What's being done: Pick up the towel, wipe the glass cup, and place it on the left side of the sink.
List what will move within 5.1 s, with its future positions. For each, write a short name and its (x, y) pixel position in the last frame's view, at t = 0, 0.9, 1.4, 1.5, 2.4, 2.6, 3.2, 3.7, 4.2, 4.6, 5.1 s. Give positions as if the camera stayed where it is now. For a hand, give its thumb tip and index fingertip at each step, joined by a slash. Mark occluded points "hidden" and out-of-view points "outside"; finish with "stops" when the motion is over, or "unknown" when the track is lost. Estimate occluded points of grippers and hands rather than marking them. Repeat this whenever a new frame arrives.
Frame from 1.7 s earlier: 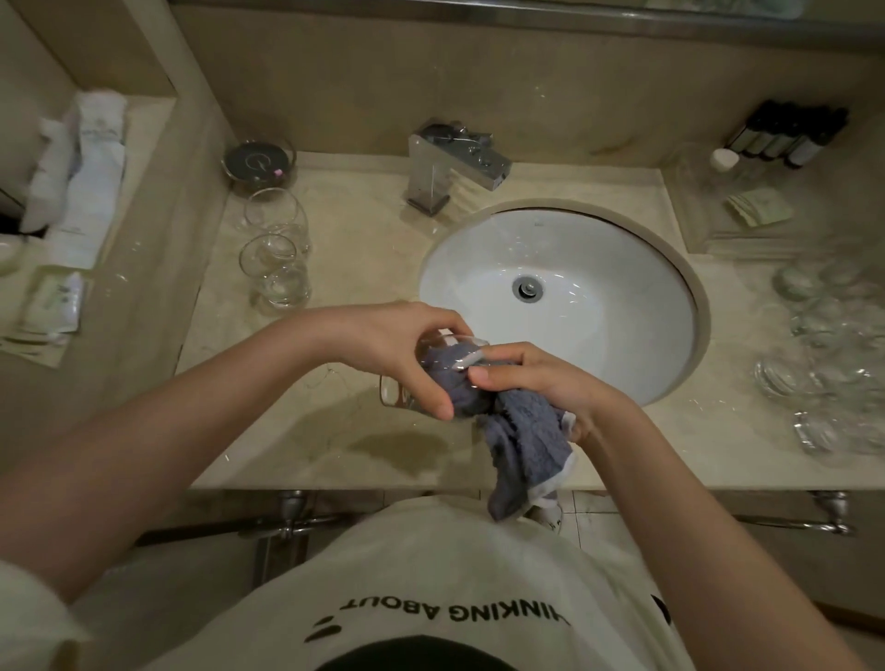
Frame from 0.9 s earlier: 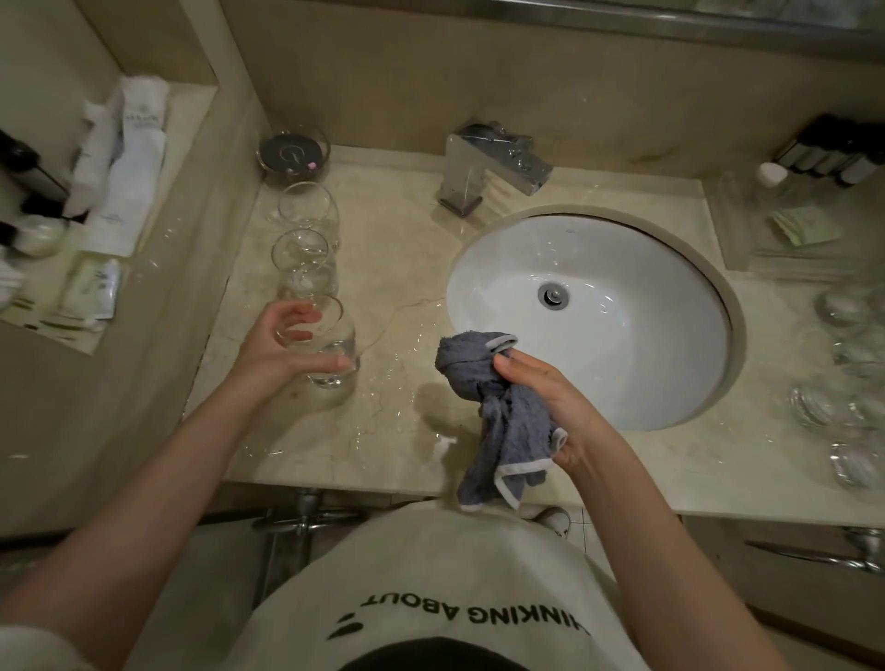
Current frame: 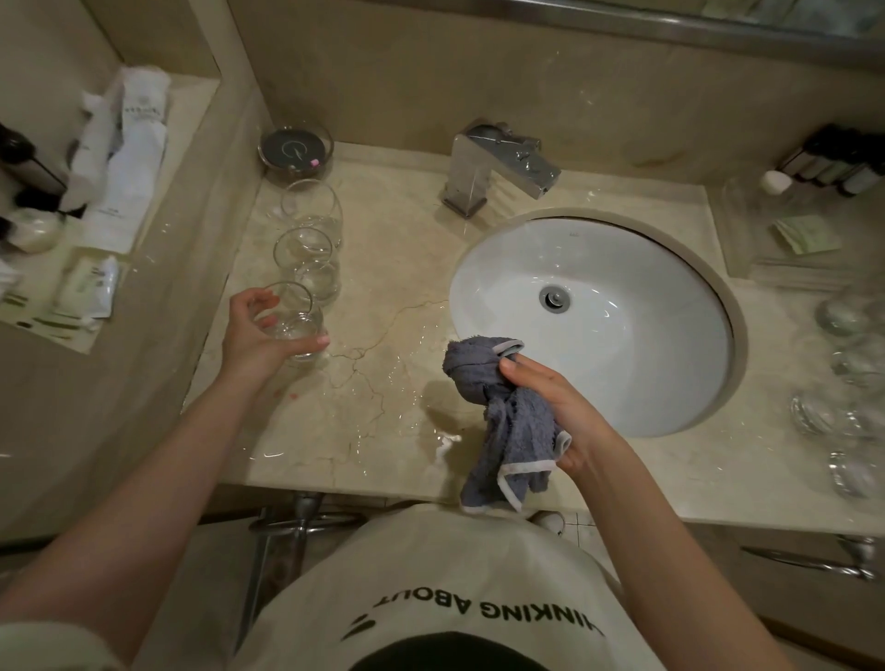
blue-grey towel: (507, 421) (561, 414) (710, 462) (753, 472) outside outside outside outside outside (865, 420) (787, 397)
clear glass cup: (827, 414) (827, 414) (827, 414) (827, 414) (827, 414) (827, 402) (803, 352) (806, 360) (851, 352) (847, 358) (794, 339)
left hand: (327, 340)/(272, 292) (330, 371)/(287, 363) (593, 353)/(571, 327) (648, 357)/(624, 332) (837, 425)/(826, 372) (842, 444)/(836, 375) (859, 390)/(811, 326) (882, 374)/(812, 327) outside/(844, 319) outside/(871, 332) (884, 301)/(804, 313)
right hand: (497, 366)/(477, 363) (578, 355)/(550, 350) (754, 409)/(726, 399) (800, 423)/(776, 412) outside outside outside outside outside outside outside/(803, 286)

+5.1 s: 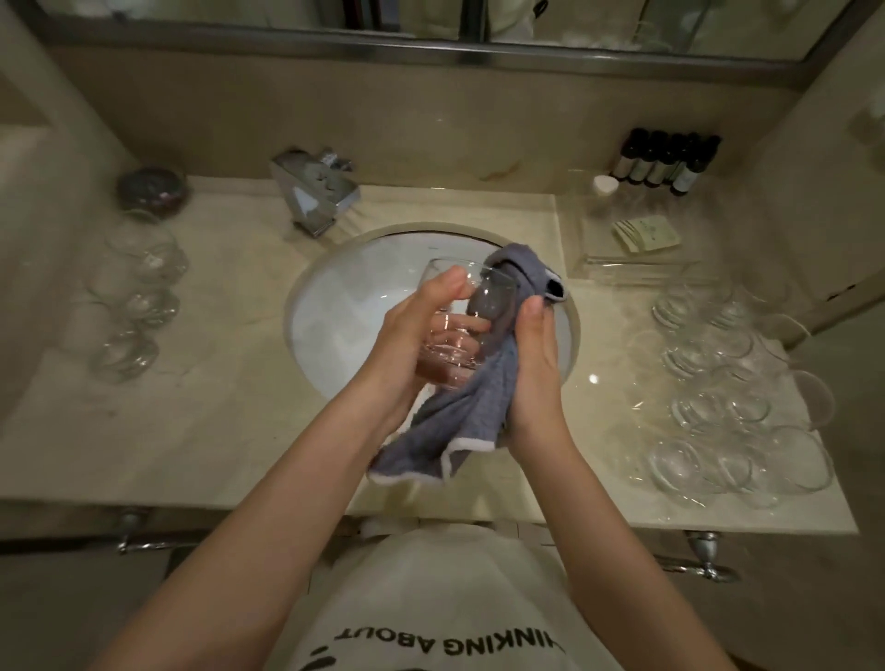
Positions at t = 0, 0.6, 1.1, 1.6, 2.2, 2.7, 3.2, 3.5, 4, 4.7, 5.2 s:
blue-grey towel: (478, 380) (382, 369) (333, 359) (296, 347) (279, 415) (263, 405) (244, 397) (236, 407) (225, 400) (214, 394) (210, 397)
clear glass cup: (462, 322) (349, 321) (297, 317) (237, 334) (260, 338) (254, 328) (251, 315) (233, 303) (227, 296) (218, 306) (226, 298)
left hand: (467, 277)/(481, 298) (340, 279)/(364, 295) (251, 265)/(319, 309) (190, 295)/(268, 297) (267, 290)/(257, 306) (240, 247)/(277, 285) (249, 252)/(256, 307) (230, 273)/(252, 268) (224, 292)/(269, 269) (218, 270)/(249, 301) (244, 290)/(269, 297)
right hand: (523, 277)/(504, 274) (410, 277)/(407, 270) (356, 281)/(355, 278) (311, 277)/(326, 276) (202, 395)/(244, 353) (236, 362)/(222, 345) (219, 347)/(204, 338) (208, 317)/(186, 307) (189, 317)/(202, 306) (174, 343)/(183, 313) (168, 334)/(195, 309)

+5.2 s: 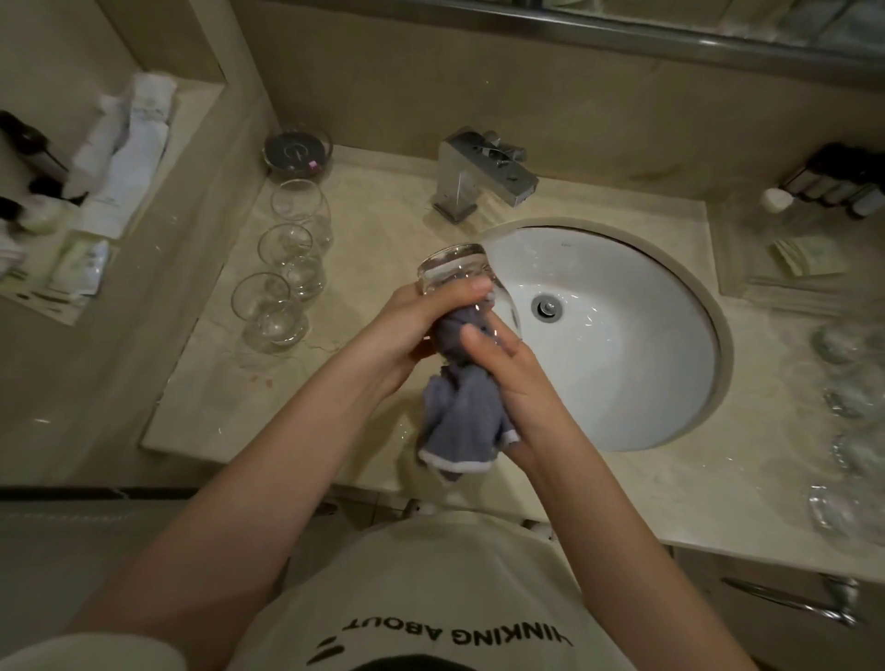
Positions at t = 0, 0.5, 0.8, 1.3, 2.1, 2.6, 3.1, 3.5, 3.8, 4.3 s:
blue-grey towel: (465, 401) (484, 399) (498, 406) (506, 442) (490, 409) (459, 406) (469, 410) (482, 421) (505, 430) (640, 446)
clear glass cup: (466, 297) (480, 296) (480, 307) (440, 365) (277, 344) (235, 369) (245, 364) stops
left hand: (503, 294)/(495, 298) (519, 289)/(510, 290) (493, 297)/(492, 276) (426, 396)/(473, 355) (297, 381)/(287, 304) (278, 396)/(217, 347) (288, 387)/(227, 343) (295, 387)/(229, 345) (288, 389)/(217, 362) (449, 379)/(416, 360)
right hand: (440, 335)/(439, 306) (464, 324)/(455, 296) (496, 329)/(455, 312) (457, 374)/(433, 370) (493, 353)/(456, 352) (456, 356)/(427, 357) (463, 358)/(436, 358) (474, 363)/(448, 363) (512, 372)/(472, 372) (659, 376)/(628, 394)

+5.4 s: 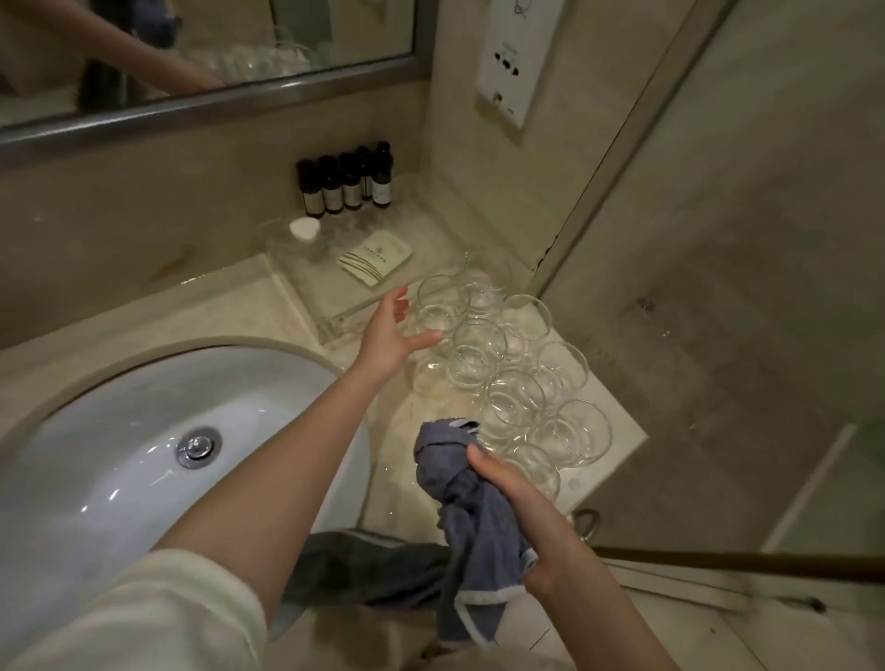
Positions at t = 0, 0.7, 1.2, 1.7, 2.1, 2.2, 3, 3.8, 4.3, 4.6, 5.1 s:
blue-grey towel: (467, 533) (465, 516) (423, 516) (253, 606) outside outside outside outside outside (119, 662) (102, 669)
clear glass cup: (438, 309) (438, 310) (335, 359) (134, 525) (78, 599) (70, 605) (31, 637) (16, 627) (29, 623) (37, 624) (51, 596)
left hand: (443, 334)/(404, 288) (454, 332)/(439, 276) (358, 373)/(320, 320) (158, 544)/(78, 479) (42, 644)/(9, 579) (13, 647)/(1, 581) (9, 653)/outside outside outside outside/(4, 617) outside/(9, 603)
right hand: (460, 451)/(431, 449) (459, 435)/(436, 432) (427, 442)/(404, 423) (222, 525)/(206, 500) (79, 636)/(72, 615) (68, 645)/(66, 626) outside (47, 592)/(85, 505) (90, 560)/(61, 548) (109, 552)/(114, 510) (102, 548)/(94, 518)

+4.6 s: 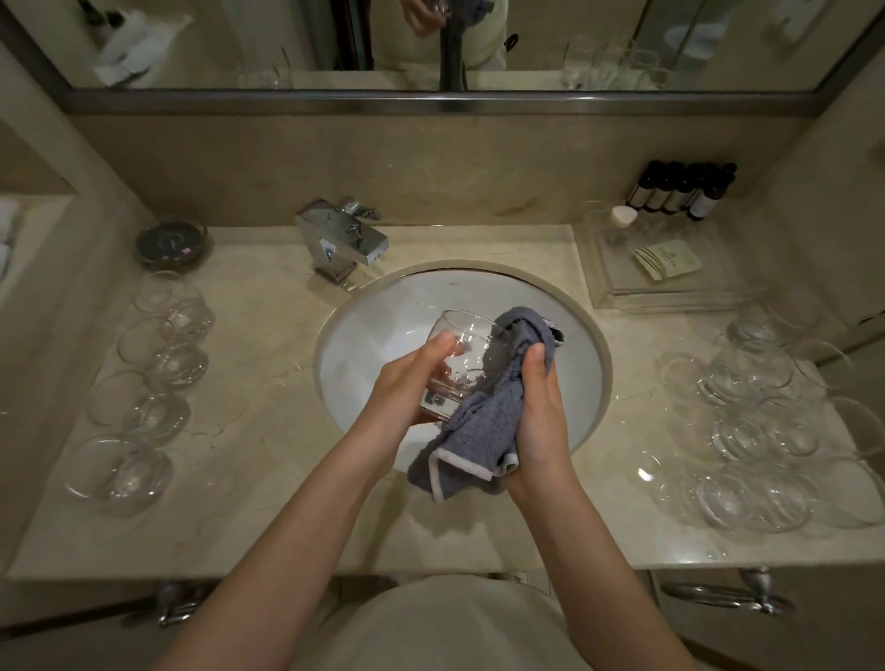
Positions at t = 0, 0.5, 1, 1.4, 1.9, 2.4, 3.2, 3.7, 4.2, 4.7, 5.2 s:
blue-grey towel: (489, 408) (490, 403) (496, 401) (470, 415) (458, 456) (452, 472) (472, 483) (459, 481) (454, 478) (444, 477) (457, 487)
clear glass cup: (458, 364) (458, 357) (436, 356) (434, 353) (437, 358) (443, 368) (441, 383) (440, 387) (436, 387) (422, 389) (406, 396)
left hand: (455, 324)/(473, 344) (425, 317)/(467, 341) (414, 324)/(430, 335) (437, 319)/(426, 318) (453, 350)/(446, 306) (456, 369)/(456, 313) (446, 371)/(451, 336) (466, 350)/(433, 371) (462, 359)/(428, 376) (445, 360)/(421, 382) (398, 416)/(421, 362)
right hand: (528, 341)/(512, 327) (525, 337)/(518, 321) (504, 350)/(499, 335) (458, 370)/(462, 371) (404, 428)/(421, 388) (424, 416)/(410, 401) (435, 409)/(420, 406) (431, 395)/(409, 407) (426, 396)/(408, 408) (422, 388)/(395, 405) (417, 398)/(394, 412)

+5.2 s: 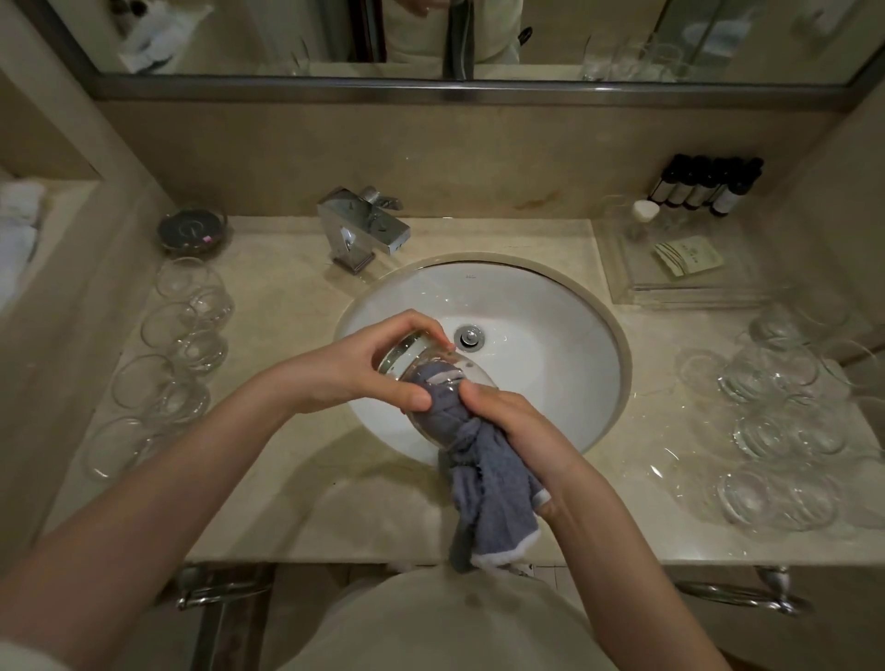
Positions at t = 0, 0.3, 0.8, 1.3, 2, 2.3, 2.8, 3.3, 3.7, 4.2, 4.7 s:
blue-grey towel: (487, 473) (491, 474) (440, 463) (417, 487) (360, 474) (380, 432) (350, 435) (352, 422) (373, 429) (373, 425) (367, 424)
clear glass cup: (434, 383) (437, 391) (394, 391) (348, 417) (302, 400) (267, 346) (267, 361) (282, 370) (247, 302) (236, 289) (245, 289)
left hand: (429, 402)/(448, 350) (457, 371)/(447, 377) (415, 349)/(411, 385) (357, 399)/(379, 395) (300, 395)/(345, 374) (231, 335)/(291, 348) (229, 359)/(290, 348) (276, 403)/(296, 341) (276, 332)/(249, 269) (263, 317)/(233, 255) (274, 316)/(241, 262)
right hand: (448, 384)/(423, 398) (453, 377)/(422, 397) (419, 374)/(384, 392) (374, 392)/(352, 419) (351, 416)/(343, 417) (383, 374)/(374, 379) (349, 369)/(330, 381) (356, 357)/(331, 367) (379, 366)/(357, 376) (375, 370)/(363, 377) (366, 367)/(354, 373)

